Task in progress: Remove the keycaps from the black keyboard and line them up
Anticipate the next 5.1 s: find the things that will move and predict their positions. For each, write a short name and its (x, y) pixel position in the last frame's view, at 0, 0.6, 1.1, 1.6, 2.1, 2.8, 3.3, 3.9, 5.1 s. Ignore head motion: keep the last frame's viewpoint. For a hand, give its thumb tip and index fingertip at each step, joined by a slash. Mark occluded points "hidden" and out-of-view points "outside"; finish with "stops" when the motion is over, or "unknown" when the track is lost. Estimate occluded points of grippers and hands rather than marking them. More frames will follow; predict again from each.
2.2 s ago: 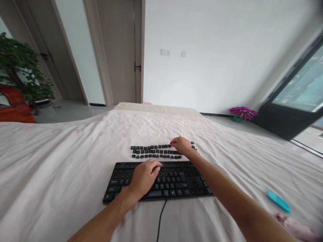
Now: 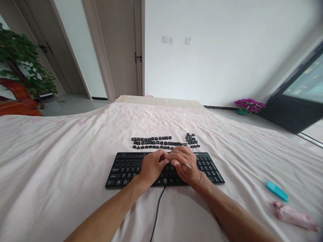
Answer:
wire keycap puller: (185, 164) (169, 153) hidden hidden hidden (182, 129) (180, 154) (177, 159) (177, 165)
small black keycap: hidden (166, 155) (177, 138) (175, 137) stops
left hand: (168, 160)/(168, 159) (166, 157)/(164, 148) (162, 155)/(165, 149) (162, 155)/(164, 149) (162, 155)/(165, 150) (162, 155)/(166, 151) (164, 161)/(168, 155) (169, 164)/(172, 161) (176, 163)/(171, 168)
right hand: (173, 161)/(167, 160) (169, 155)/(166, 156) (179, 136)/(178, 137) (177, 136)/(177, 136) (177, 137)/(175, 136) (180, 126)/(176, 132) (178, 151)/(178, 156) (177, 158)/(176, 164) (171, 169)/(173, 169)

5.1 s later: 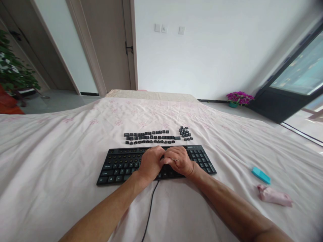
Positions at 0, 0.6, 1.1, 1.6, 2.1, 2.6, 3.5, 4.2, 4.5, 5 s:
wire keycap puller: (170, 157) (171, 153) (181, 143) (163, 145) hidden hidden (180, 139) (180, 154) (182, 154) (178, 157)
small black keycap: hidden hidden hidden (161, 146) (173, 134) (171, 131) stops
left hand: (170, 156)/(165, 161) (169, 155)/(165, 157) (167, 156)/(166, 156) (161, 150)/(161, 147) (160, 149)/(161, 142) (160, 151)/(163, 147) (161, 154)/(165, 151) (164, 157)/(168, 155) (164, 157)/(168, 155) (167, 159)/(169, 156)
right hand: (164, 162)/(166, 162) (165, 153)/(167, 159) (175, 144)/(170, 149) (164, 147)/(163, 147) (174, 134)/(172, 135) (173, 130)/(173, 130) (179, 128)/(175, 136) (177, 152)/(178, 157) (181, 151)/(180, 157) (175, 156)/(175, 163)

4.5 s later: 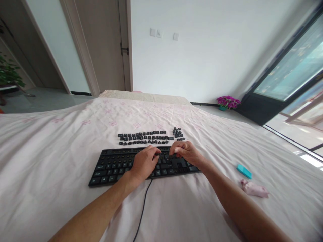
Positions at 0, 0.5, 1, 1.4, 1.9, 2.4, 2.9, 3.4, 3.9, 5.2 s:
large black keycap: hidden hidden hidden hidden (167, 156) (168, 154) (171, 145) (172, 133) (170, 132) (169, 131)
left hand: (157, 157)/(161, 155) (160, 158)/(162, 156) (169, 159)/(165, 158) (168, 160)/(165, 158) (166, 157)/(165, 158) (167, 159)/(165, 157) (166, 161)/(166, 157) (163, 163)/(165, 159) (163, 163)/(165, 160) (163, 151)/(166, 155)
right hand: (173, 150)/(172, 156) (167, 155)/(168, 162) (167, 154)/(168, 162) (173, 151)/(170, 159) (169, 154)/(170, 155) (170, 154)/(171, 157) (173, 142)/(173, 145) (175, 131)/(174, 132) (172, 129)/(171, 130) (170, 126)/(171, 128)

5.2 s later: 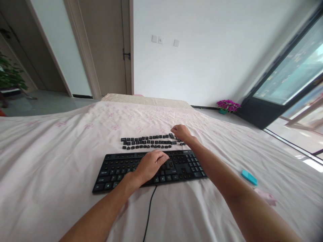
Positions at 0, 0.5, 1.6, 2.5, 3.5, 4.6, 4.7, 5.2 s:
black keyboard: (152, 169) (152, 169) (154, 168) (157, 167) stops
left hand: (168, 157)/(170, 161) (133, 146)/(135, 144) (113, 154)/(117, 153) (106, 149)/(113, 146) (101, 159)/(108, 155) (98, 177)/(103, 169) (98, 179)/(103, 171) (102, 174)/(105, 174)
right hand: (173, 130)/(173, 132) (188, 142)/(188, 145) (197, 149)/(196, 154) (195, 148)/(195, 153) unknown

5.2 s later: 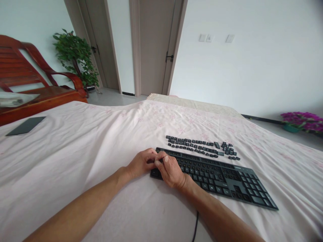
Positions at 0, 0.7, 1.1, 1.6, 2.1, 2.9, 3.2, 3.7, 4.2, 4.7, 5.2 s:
wire keycap puller: (165, 159) (175, 144) (168, 144) hidden hidden (180, 137) (171, 152) (167, 156) (175, 162) (177, 144) (176, 141)
wide black keycap: hidden hidden (159, 149) (171, 132) (168, 133) stops
left hand: (161, 164)/(160, 164) (157, 156)/(158, 155) (158, 155)/(157, 154) (154, 147)/(154, 144) (154, 148)/(155, 145) (161, 157)/(163, 155) (163, 166)/(166, 159) (164, 164)/(165, 162) (165, 164)/(164, 164) (164, 158)/(163, 155) (170, 145)/(170, 142)
right hand: (157, 161)/(155, 163) (171, 150)/(166, 150) (160, 153)/(160, 154) (174, 132)/(174, 132) (171, 134)/(170, 133) (172, 140)/(170, 147) (165, 152)/(167, 158) (160, 157)/(161, 162) (168, 159)/(166, 165) (176, 147)/(171, 149) (175, 146)/(174, 147)

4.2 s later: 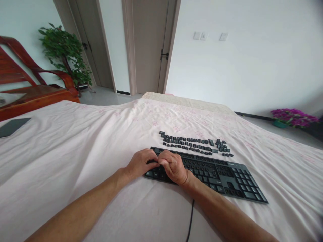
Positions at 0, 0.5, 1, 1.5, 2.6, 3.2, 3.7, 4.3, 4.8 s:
wire keycap puller: (169, 161) (170, 143) (170, 140) hidden hidden (171, 147) (167, 155) (167, 157) (181, 162)
small black keycap: hidden hidden (167, 143) (169, 131) (167, 133) stops
left hand: (160, 164)/(158, 164) (158, 158)/(157, 155) (164, 144)/(164, 141) (155, 136)/(158, 139) (158, 141)/(159, 142) (162, 150)/(164, 149) (162, 158)/(165, 157) (164, 166)/(161, 166) (169, 166)/(167, 166)
right hand: (162, 159)/(160, 165) (169, 146)/(165, 149) (169, 145)/(168, 146) (171, 132)/(171, 131) (172, 124)/(171, 129) (172, 147)/(170, 148) (168, 153)/(163, 160) (160, 160)/(161, 166) (173, 159)/(169, 165)

